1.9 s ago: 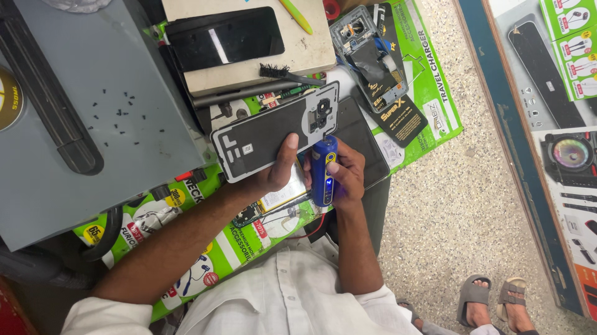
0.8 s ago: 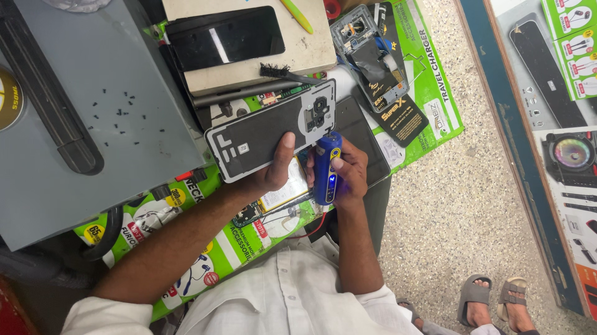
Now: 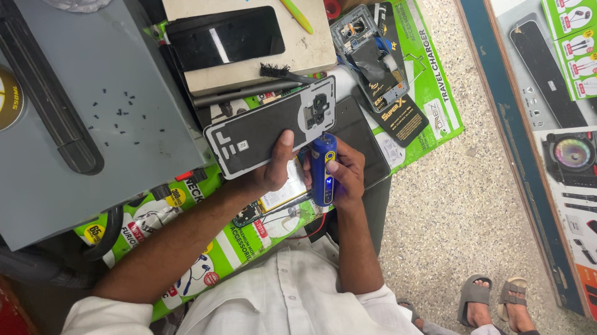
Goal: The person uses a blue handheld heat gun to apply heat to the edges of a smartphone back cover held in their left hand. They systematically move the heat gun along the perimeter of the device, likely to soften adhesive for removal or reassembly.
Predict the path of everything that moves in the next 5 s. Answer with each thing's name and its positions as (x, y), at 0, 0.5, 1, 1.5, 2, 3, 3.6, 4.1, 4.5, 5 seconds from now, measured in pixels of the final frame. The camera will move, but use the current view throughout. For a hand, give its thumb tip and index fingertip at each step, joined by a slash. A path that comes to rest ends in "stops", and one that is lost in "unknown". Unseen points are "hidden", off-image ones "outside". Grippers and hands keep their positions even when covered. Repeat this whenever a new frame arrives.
left hand: (289, 132)/(305, 120) (287, 132)/(300, 144) (287, 135)/(306, 124) (285, 132)/(300, 138) (283, 132)/(303, 129) (282, 134)/(299, 137) (281, 134)/(298, 130) (281, 135)/(299, 133) (287, 139)/(306, 130) (289, 142)/(312, 143)

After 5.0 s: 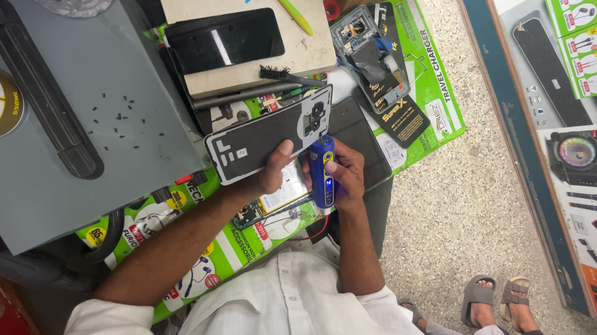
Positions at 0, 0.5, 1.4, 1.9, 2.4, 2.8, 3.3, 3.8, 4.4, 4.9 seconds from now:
gray smartphone back cover: (269, 135) (265, 132) (265, 129) (263, 130) (264, 130) (265, 129) (264, 129) (264, 129) (279, 123) (272, 97)
blue handheld heat gun tool: (323, 171) (324, 170) (324, 171) (324, 171) (323, 171) (324, 171) (324, 169) (325, 170) (350, 161) (337, 166)
left hand: (289, 143)/(312, 143) (287, 139)/(311, 137) (285, 138)/(306, 129) (285, 140)/(307, 136) (289, 139)/(311, 140) (287, 140)/(308, 136) (287, 140)/(307, 140) (285, 141)/(305, 132) (290, 136)/(296, 146) (289, 109)/(309, 69)
right hand: (332, 167)/(310, 152) (333, 165)/(312, 151) (334, 164)/(311, 149) (332, 164)/(311, 149) (332, 164)/(310, 150) (333, 164)/(311, 150) (333, 162)/(311, 147) (335, 161)/(310, 143) (346, 149)/(352, 133) (353, 153)/(327, 133)

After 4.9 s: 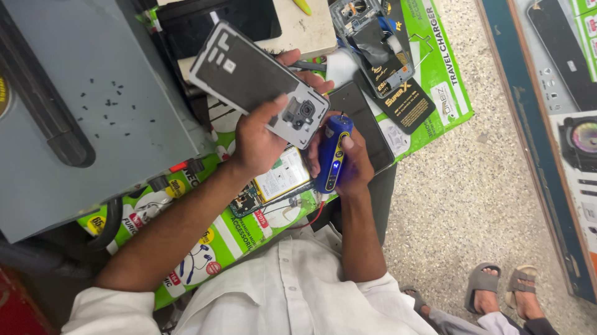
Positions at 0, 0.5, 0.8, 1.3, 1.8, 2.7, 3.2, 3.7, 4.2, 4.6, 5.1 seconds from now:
gray smartphone back cover: (259, 85) (278, 59) (290, 59) (288, 56) (287, 60) (283, 59) (283, 60) (278, 58) stops
blue handheld heat gun tool: (333, 154) (307, 171) (314, 167) stops
left hand: (277, 96)/(298, 53) (265, 48)/(324, 60) (268, 47)/(332, 62) (267, 45)/(328, 61) (273, 53)/(327, 63) (275, 52)/(324, 61) (276, 51)/(323, 60) (271, 48)/(319, 58) (268, 51)/(311, 55) (268, 51)/(312, 55) (269, 49)/(314, 59)
right hand: (349, 139)/(322, 120) (310, 169)/(286, 154) (319, 168)/(294, 151) (318, 166)/(296, 152) (318, 165)/(297, 153) (321, 164)/(299, 151) (320, 164)/(298, 152) (325, 162)/(303, 149) (319, 161)/(298, 150) stops

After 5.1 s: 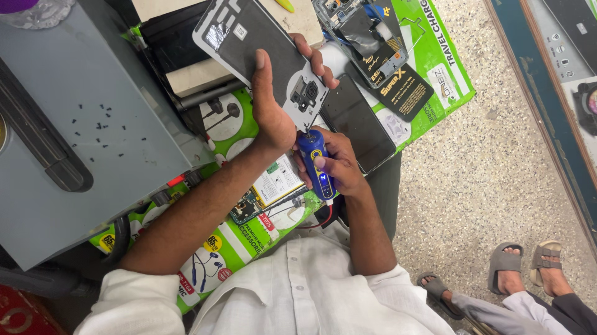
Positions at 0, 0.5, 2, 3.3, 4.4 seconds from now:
gray smartphone back cover: (262, 61) (264, 60) (275, 59) (278, 58) (280, 58)
left hand: (255, 53)/(304, 58) (256, 52)/(307, 56) (263, 47)/(320, 57) (264, 45)/(320, 58) (267, 44)/(321, 58)

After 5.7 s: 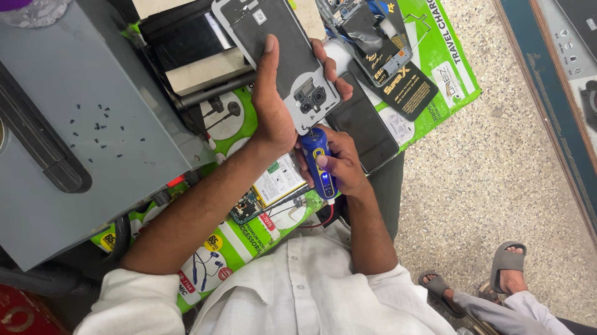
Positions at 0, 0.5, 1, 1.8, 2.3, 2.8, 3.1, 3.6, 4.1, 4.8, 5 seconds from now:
gray smartphone back cover: (278, 56) (280, 57) (280, 57) (277, 60) (273, 60) (278, 72) (264, 57) (282, 101) (281, 114) (276, 121) (271, 120)
blue handheld heat gun tool: (318, 163) (319, 163) (321, 162) (316, 165) (317, 164) (324, 162) (333, 155) stops
left hand: (265, 40)/(319, 57) (265, 40)/(320, 58) (267, 42)/(320, 61) (274, 52)/(319, 60) (270, 52)/(313, 58) (314, 86)/(320, 61) (293, 61)/(301, 32) (328, 89)/(319, 63) (332, 98)/(319, 74) (311, 126)/(303, 79) (303, 129)/(298, 82)
right hand: (321, 160)/(300, 149) (321, 159)/(300, 147) (323, 160)/(302, 145) (317, 161)/(299, 152) (318, 160)/(301, 151) (328, 152)/(307, 145) (343, 147)/(321, 126) (341, 151)/(320, 134) (341, 155)/(320, 137) (341, 153)/(318, 132) (344, 151)/(322, 129)

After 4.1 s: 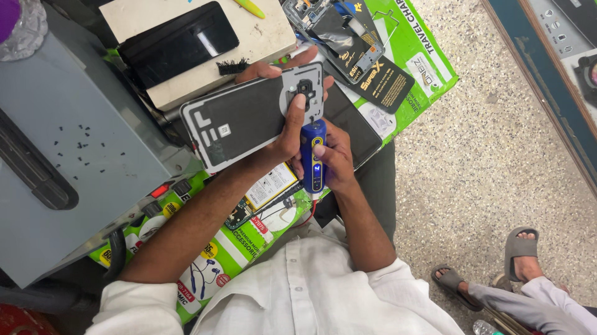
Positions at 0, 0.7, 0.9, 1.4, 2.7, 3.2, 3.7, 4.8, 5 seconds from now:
gray smartphone back cover: (253, 116) (245, 122) (240, 122) (244, 123) (238, 115) (243, 97) (240, 77) (247, 69) (246, 68)
blue handheld heat gun tool: (313, 156) (314, 155) (317, 153) (312, 156) (311, 157) (308, 160) (306, 163) stops
left hand: (300, 97)/(283, 75) (276, 124)/(269, 81) (269, 127)/(264, 85) (275, 129)/(267, 87) (256, 123)/(269, 76) (246, 108)/(277, 68) (228, 92)/(283, 62) (211, 56)/(286, 61) (210, 50)/(289, 69)
right hand: (320, 151)/(299, 136) (319, 149)/(298, 132) (321, 148)/(301, 129) (317, 150)/(296, 133) (315, 152)/(294, 134) (310, 155)/(290, 140) (304, 159)/(287, 149) stops

